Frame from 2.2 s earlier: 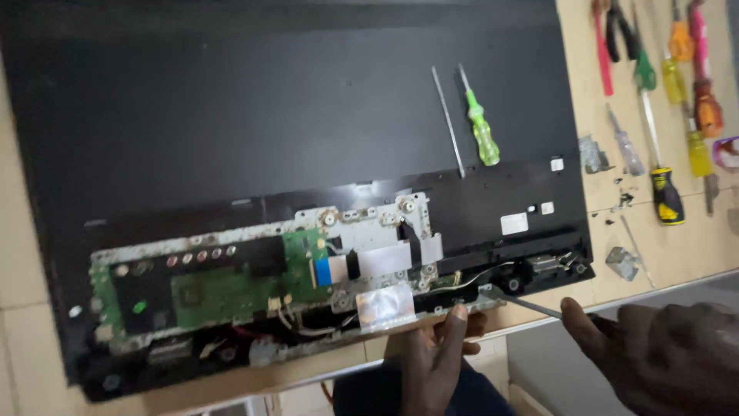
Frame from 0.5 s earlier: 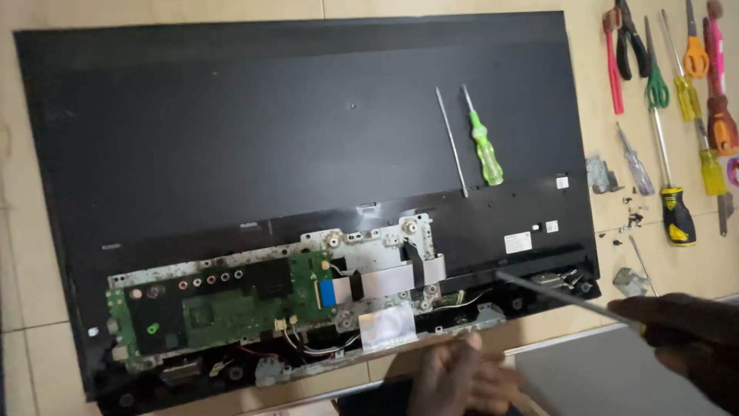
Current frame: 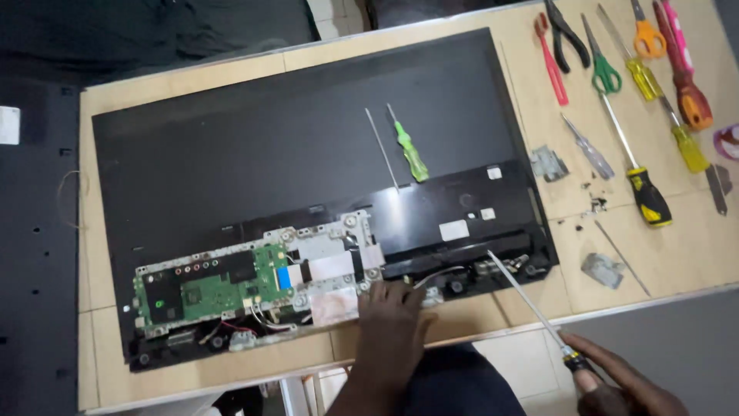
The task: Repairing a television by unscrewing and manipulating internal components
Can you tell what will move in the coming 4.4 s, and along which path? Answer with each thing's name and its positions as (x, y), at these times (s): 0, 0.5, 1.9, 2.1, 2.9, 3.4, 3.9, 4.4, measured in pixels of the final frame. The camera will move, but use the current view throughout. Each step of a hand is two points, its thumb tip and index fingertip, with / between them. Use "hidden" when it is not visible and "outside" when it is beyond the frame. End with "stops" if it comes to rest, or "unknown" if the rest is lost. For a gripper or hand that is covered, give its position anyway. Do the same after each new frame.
long black-handled screwdriver: (554, 335) hidden (681, 239) (674, 232) (669, 183) stops
left hand: (436, 323)/(425, 295) (431, 310)/(427, 301) (416, 309)/(418, 300) (413, 310)/(423, 300) (247, 369)/(239, 343) (224, 365)/(235, 350) (214, 358)/(237, 345) (239, 358)/(241, 346)

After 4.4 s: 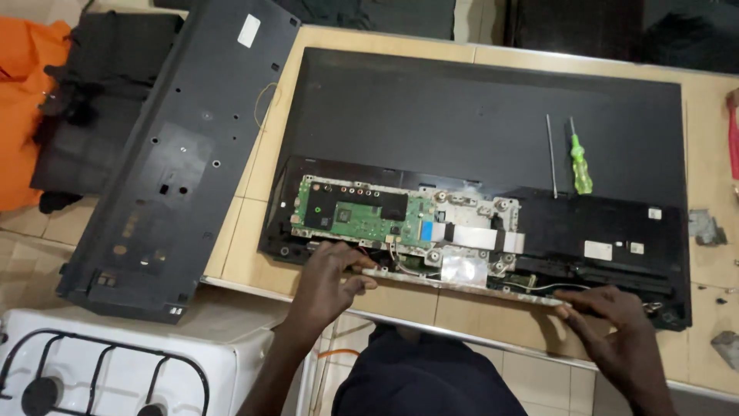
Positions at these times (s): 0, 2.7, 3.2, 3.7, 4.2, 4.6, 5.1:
left hand: (368, 278)/(373, 269) (364, 286)/(361, 266) (543, 295)/(539, 280) (586, 297)/(583, 291) (437, 227)/(437, 232) (432, 194)/(430, 192) (425, 198)/(420, 206)
right hand: (561, 308)/(556, 292) (720, 278)/(724, 284) (702, 293)/(692, 291) (550, 312)/(542, 316) (594, 243)/(589, 239) (523, 210)/(513, 210) (473, 191)/(466, 181)

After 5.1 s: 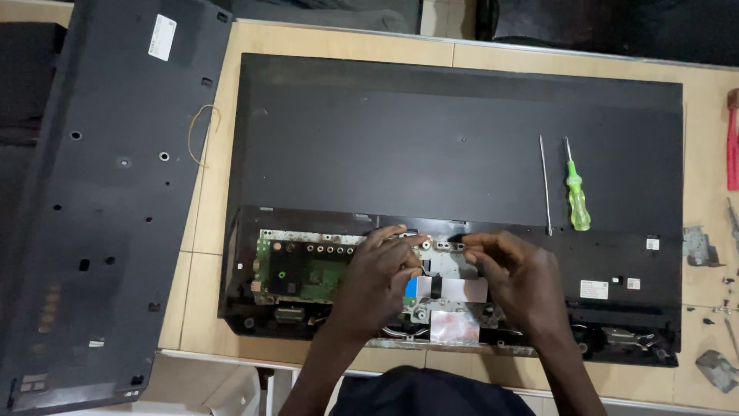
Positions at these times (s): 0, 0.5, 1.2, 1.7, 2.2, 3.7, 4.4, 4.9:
left hand: (417, 268)/(411, 276) (381, 267)/(387, 262) (389, 273)/(390, 270) (443, 293)/(450, 283) (411, 265)/(415, 265) (295, 307)/(296, 305) (299, 328)/(308, 323) (317, 346)/(329, 344)
right hand: (472, 255)/(463, 241) (455, 251)/(452, 242) (505, 244)/(502, 234) (494, 251)/(496, 239) (457, 244)/(452, 237) (457, 254)/(460, 250) (466, 250)/(463, 241) (460, 256)/(466, 243)

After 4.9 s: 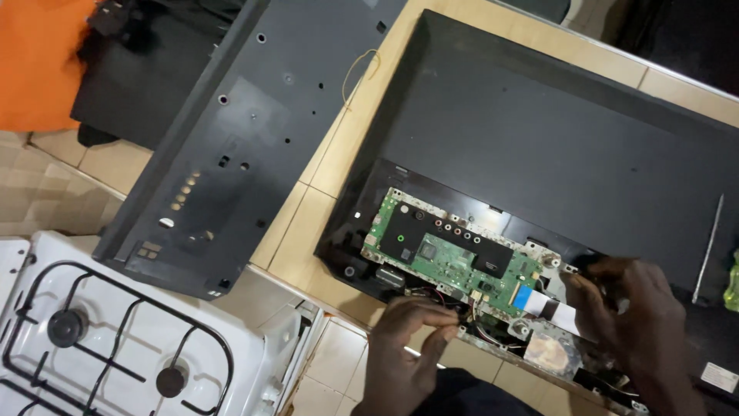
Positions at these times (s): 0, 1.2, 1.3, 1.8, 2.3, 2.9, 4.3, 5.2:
left hand: (454, 324)/(456, 326) (447, 322)/(451, 321) (460, 332)/(464, 335) (469, 347)/(474, 331) (472, 336)/(478, 303) (493, 318)/(499, 323) (438, 301)/(450, 302) (431, 302)/(443, 303)
right hand: (581, 287)/(593, 277) (579, 281)/(583, 272) (579, 279)/(583, 274) (579, 279)/(587, 271) (586, 278)/(590, 270) (512, 338)/(511, 321) (469, 221)/(462, 212) (480, 227)/(468, 210)

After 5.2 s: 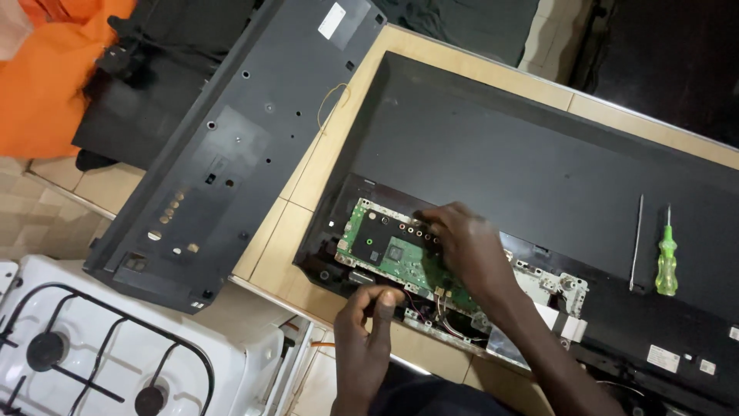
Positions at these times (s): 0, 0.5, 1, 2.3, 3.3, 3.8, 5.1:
yellow and black screwdriver: hidden hidden outside outside (681, 302) (671, 293) (634, 298)
left hand: (388, 292)/(401, 295) (477, 248)/(481, 237) (532, 278)/(536, 266) (536, 271)/(539, 269) (520, 263)/(529, 258) (518, 261)/(527, 259) (536, 263)/(530, 260)
right hand: (435, 229)/(424, 215) (620, 375)/(607, 358) outside outside (689, 292)/(711, 297) (682, 283)/(706, 288) (628, 320)/(625, 286)

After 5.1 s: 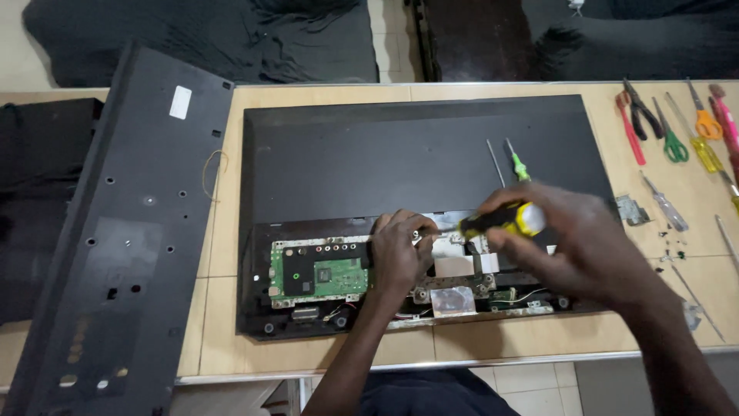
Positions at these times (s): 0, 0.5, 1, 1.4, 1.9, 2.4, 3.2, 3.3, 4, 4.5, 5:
yellow and black screwdriver: (485, 222) (503, 211) (501, 212) (481, 198) (465, 193) (468, 205) (460, 202) (462, 200) (455, 207) stops
left hand: (438, 229)/(436, 229) (432, 236)/(434, 230) (432, 237)/(437, 229) (434, 233)/(435, 228) (453, 207)/(460, 206) (444, 230)/(463, 217) (439, 237)/(453, 235) (437, 238)/(452, 233) (433, 239)/(443, 239) (439, 235)/(441, 240) (433, 242)/(444, 239)
right hand: (491, 240)/(483, 216) (515, 211)/(518, 194) (512, 212)/(514, 197) (460, 201)/(499, 178) (463, 204)/(471, 162) (494, 221)/(458, 181) (479, 203)/(492, 176) (451, 185)/(506, 168) (465, 211)/(474, 165) (480, 209)/(471, 175) (449, 211)/(492, 182)

